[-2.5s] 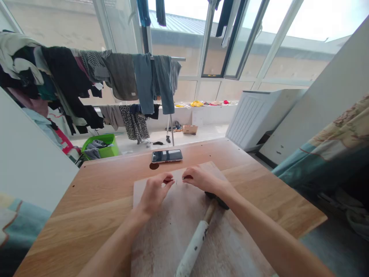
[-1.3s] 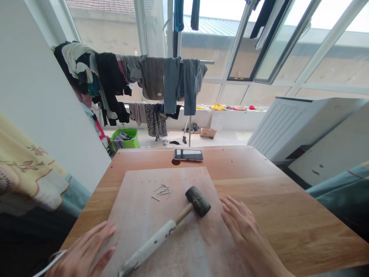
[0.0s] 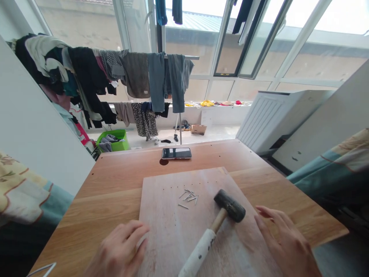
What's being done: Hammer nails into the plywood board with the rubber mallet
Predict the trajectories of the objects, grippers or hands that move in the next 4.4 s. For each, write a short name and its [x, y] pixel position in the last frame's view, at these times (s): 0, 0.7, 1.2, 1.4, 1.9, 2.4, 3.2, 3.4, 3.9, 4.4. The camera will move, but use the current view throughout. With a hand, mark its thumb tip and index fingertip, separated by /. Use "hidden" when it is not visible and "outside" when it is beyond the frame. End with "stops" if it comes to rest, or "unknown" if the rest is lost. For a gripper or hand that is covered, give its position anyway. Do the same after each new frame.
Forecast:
rubber mallet: [219, 220] [242, 217] [246, 205] [246, 207] [246, 207] [246, 203] [240, 189] [240, 189] [237, 191] [245, 203]
right hand: [258, 219]/[254, 212] [245, 235]/[244, 233] [254, 221]/[247, 201] [250, 218]/[245, 200] [250, 219]/[243, 208] [248, 211]/[244, 201] [240, 196]/[236, 185] [241, 196]/[237, 185] [238, 198]/[235, 188] [247, 211]/[243, 201]

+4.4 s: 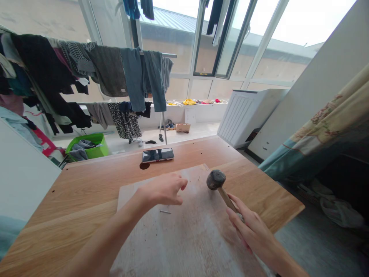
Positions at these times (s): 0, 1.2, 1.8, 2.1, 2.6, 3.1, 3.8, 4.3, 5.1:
rubber mallet: [225, 198] [226, 200] [224, 196] [211, 189] [207, 190] [212, 197] [218, 206] [218, 206] [198, 191]
steel nail: hidden hidden hidden hidden hidden [186, 206] [179, 183] stops
left hand: [178, 198]/[182, 194] [188, 179]/[192, 179] [190, 180]/[192, 178] [191, 181]/[193, 173] [190, 181]/[193, 174] [183, 209]/[183, 207] [176, 184]/[177, 188] [179, 183]/[181, 187] [180, 184]/[185, 177]
right hand: [227, 207]/[223, 196] [227, 209]/[224, 199] [224, 206]/[220, 195] [213, 198]/[208, 186] [209, 201]/[206, 187] unknown

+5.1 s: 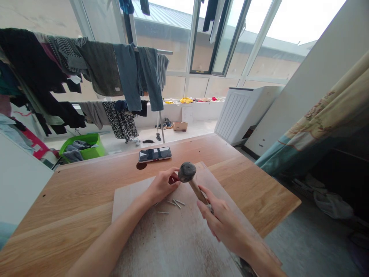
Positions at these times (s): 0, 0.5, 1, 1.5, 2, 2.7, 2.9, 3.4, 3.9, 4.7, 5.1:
rubber mallet: [197, 190] [205, 196] [210, 200] [206, 200] [199, 194] [187, 195] [198, 195] [205, 198] [203, 197] [199, 200] [191, 196]
steel nail: hidden hidden hidden [176, 207] [176, 207] [176, 207] [176, 207] [180, 208] [184, 209] [164, 187] [164, 187]
left hand: [178, 183]/[183, 176] [178, 198]/[179, 194] [175, 191]/[179, 189] [171, 182]/[171, 183] [171, 184]/[172, 185] [168, 186]/[172, 176] [170, 193]/[169, 187] [176, 207]/[178, 208] [181, 213]/[181, 217] [162, 187]/[165, 187] [164, 187]/[165, 186]
right hand: [198, 201]/[196, 187] [207, 209]/[204, 194] [213, 214]/[210, 199] [209, 213]/[206, 199] [201, 205]/[196, 192] [190, 207]/[187, 192] [200, 207]/[196, 194] [208, 210]/[204, 197] [205, 211]/[202, 197] [201, 213]/[197, 199] [192, 208]/[188, 194]

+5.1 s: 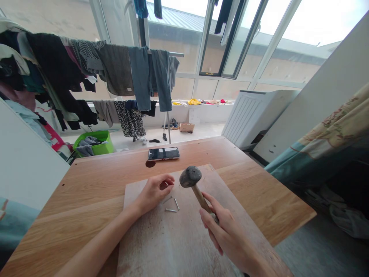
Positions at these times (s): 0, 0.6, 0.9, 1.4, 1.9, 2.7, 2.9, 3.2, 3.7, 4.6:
rubber mallet: [199, 196] [187, 198] [187, 198] [192, 196] [193, 195] [191, 196] [185, 197] [181, 200] [201, 189] [193, 194]
steel nail: [168, 199] [168, 199] [168, 199] [168, 199] [165, 184] [165, 189] stops
steel nail: [176, 204] [176, 204] [176, 204] [176, 204] [176, 204] [176, 204] [176, 204] [176, 204] [169, 198] [157, 188]
left hand: [172, 186]/[174, 185] [169, 188]/[174, 180] [167, 189]/[174, 181] [168, 200]/[171, 191] [162, 187]/[167, 186] [162, 190]/[167, 185] [162, 190]/[168, 179] [161, 191]/[168, 181] [178, 208]/[182, 212] [154, 187]/[157, 188]
right hand: [201, 208]/[196, 195] [190, 212]/[189, 195] [188, 210]/[187, 194] [193, 210]/[191, 193] [195, 208]/[191, 192] [193, 209]/[189, 193] [187, 211]/[185, 194] [184, 215]/[180, 197] [201, 201]/[198, 187] [194, 207]/[190, 193]

